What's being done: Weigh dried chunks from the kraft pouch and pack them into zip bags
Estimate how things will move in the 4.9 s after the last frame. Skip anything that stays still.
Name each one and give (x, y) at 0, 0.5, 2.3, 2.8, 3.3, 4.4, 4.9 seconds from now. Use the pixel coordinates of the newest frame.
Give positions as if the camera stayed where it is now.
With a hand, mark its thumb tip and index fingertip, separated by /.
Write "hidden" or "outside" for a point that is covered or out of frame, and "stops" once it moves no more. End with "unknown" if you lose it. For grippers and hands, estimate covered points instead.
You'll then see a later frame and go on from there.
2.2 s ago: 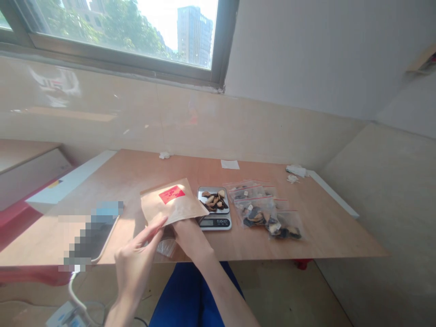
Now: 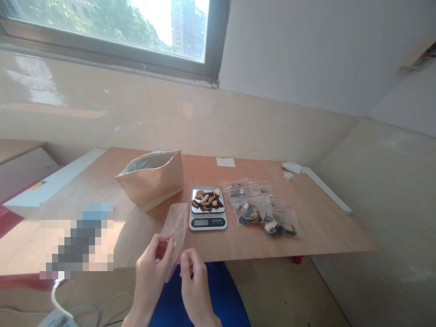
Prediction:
kraft paper pouch with red label: (153, 180) (153, 180) (169, 204) (169, 203) (168, 193) (155, 170) (155, 170)
clear zip bag: (174, 236) (168, 234) (129, 241) (129, 241) (129, 241) hidden (166, 232)
left hand: (175, 240)/(172, 243) (152, 237)/(152, 231) (160, 237)/(164, 221) (160, 233)/(163, 218) (159, 208)/(159, 201) unknown
right hand: (185, 253)/(177, 263) (187, 234)/(181, 245) unknown

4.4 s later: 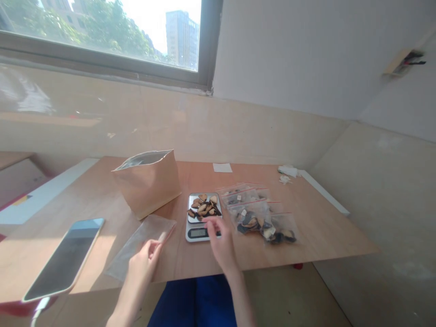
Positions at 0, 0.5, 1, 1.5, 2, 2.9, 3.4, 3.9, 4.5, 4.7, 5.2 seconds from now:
clear zip bag: hidden (160, 246) (168, 244) (151, 246) (147, 245) (127, 256) (136, 256) (139, 258) (158, 247) (149, 242) (160, 241)
brown dried slice: hidden hidden hidden hidden (223, 217) (162, 90) (151, 147) (151, 144) hidden hidden hidden
right hand: (209, 220)/(202, 220) (179, 244)/(166, 255) (199, 257)/(192, 249) (214, 220)/(206, 216) (220, 215)/(218, 211) (180, 88)/(179, 93) (150, 137)/(147, 142) (152, 140)/(149, 145) (156, 214)/(160, 199) (191, 216)/(191, 209) (199, 214)/(200, 206)

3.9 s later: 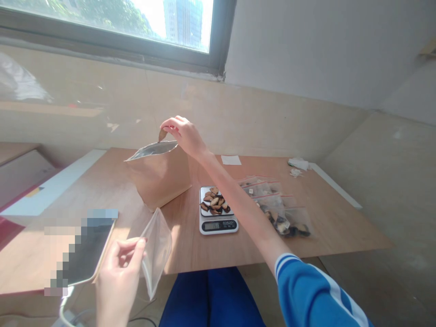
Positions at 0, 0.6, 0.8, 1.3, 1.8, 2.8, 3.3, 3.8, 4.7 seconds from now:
clear zip bag: (156, 250) (176, 240) (166, 236) (177, 234) (182, 238) (180, 227) (183, 232) (184, 232) (184, 229)
bunch of dried chunks: (215, 203) (215, 203) (215, 203) (215, 203) (216, 198) (183, 224) (183, 230) (186, 233) (186, 228)
left hand: (145, 240)/(139, 244) (165, 231)/(157, 238) (154, 230)/(146, 240) (167, 224)/(160, 231) (171, 224)/(166, 233) (165, 217)/(161, 223) (169, 216)/(166, 221) (173, 213)/(167, 221) (169, 212)/(162, 218)
right hand: (163, 130)/(160, 136) (173, 208)/(175, 193) (207, 210)/(205, 203) (211, 207)/(212, 199) (214, 197)/(215, 203) (224, 184)/(218, 182) (225, 188)/(222, 185) (230, 187)/(226, 185) (200, 201)/(199, 186)

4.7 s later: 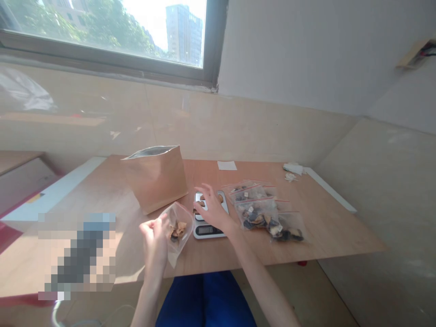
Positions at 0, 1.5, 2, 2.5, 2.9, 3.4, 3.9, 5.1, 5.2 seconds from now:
clear zip bag: (177, 233) hidden (176, 240) (177, 243) (177, 247) (180, 246) (194, 262) (207, 267) (208, 266)
bunch of dried chunks: (178, 231) hidden (176, 241) (175, 245) (175, 250) (183, 274) (195, 304) (218, 324) (219, 324)
dark dried chunk: hidden (207, 194) (209, 200) (190, 211) hidden hidden hidden hidden hidden
right hand: (194, 205)/(192, 191) (205, 196)/(204, 188) (209, 198)/(205, 197) (197, 201)/(194, 204) (171, 211)/(160, 211) (187, 256)/(181, 240) (220, 239)/(215, 239) (237, 243)/(228, 245) (236, 243)/(229, 247)

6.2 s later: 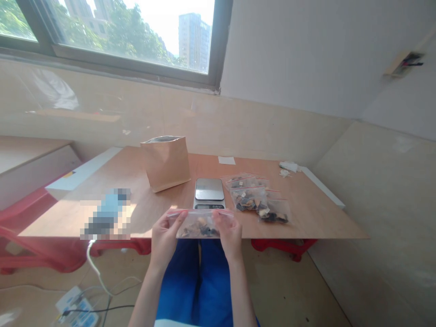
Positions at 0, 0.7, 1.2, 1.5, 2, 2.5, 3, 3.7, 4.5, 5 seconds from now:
clear zip bag: (200, 224) (199, 225) (199, 225) (198, 225) (199, 226) (197, 226) (196, 227) (198, 230) (241, 204) (241, 205)
bunch of dried chunks: (201, 229) (199, 230) (200, 231) (198, 230) (199, 231) hidden hidden (198, 235) (237, 209) (238, 210)
left hand: (188, 212)/(188, 212) (187, 214)/(187, 212) (190, 214)/(189, 214) (188, 213)/(187, 212) (195, 218)/(196, 219) (198, 219)/(199, 219) (195, 217)/(196, 218) (177, 212)/(194, 217) (162, 194)/(138, 191) (167, 183)/(162, 177)
right hand: (215, 211)/(212, 212) (216, 210)/(213, 210) (213, 214)/(210, 215) (211, 213)/(209, 216) (207, 216)/(203, 216) (202, 218)/(200, 218) (203, 216)/(199, 219) (228, 211)/(213, 221) (251, 209)/(249, 212) (249, 217)/(245, 223)

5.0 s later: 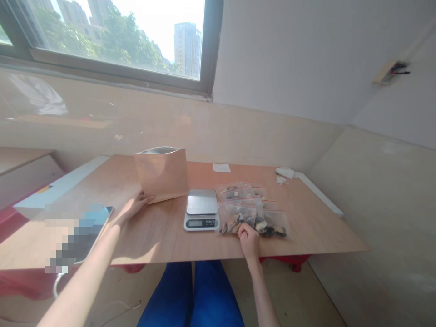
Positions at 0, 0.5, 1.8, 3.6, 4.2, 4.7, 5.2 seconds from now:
clear zip bag: (237, 218) (236, 218) (162, 228) (173, 209) (177, 210) stops
bunch of dried chunks: (234, 224) (231, 226) (159, 231) (166, 215) hidden hidden hidden
left hand: (156, 196)/(152, 188) (152, 208)/(137, 199) (178, 228)/(179, 238) unknown
right hand: (245, 232)/(241, 239) (236, 208)/(233, 203) (182, 224)/(176, 230) (172, 213)/(165, 206) (166, 215)/(167, 211) stops

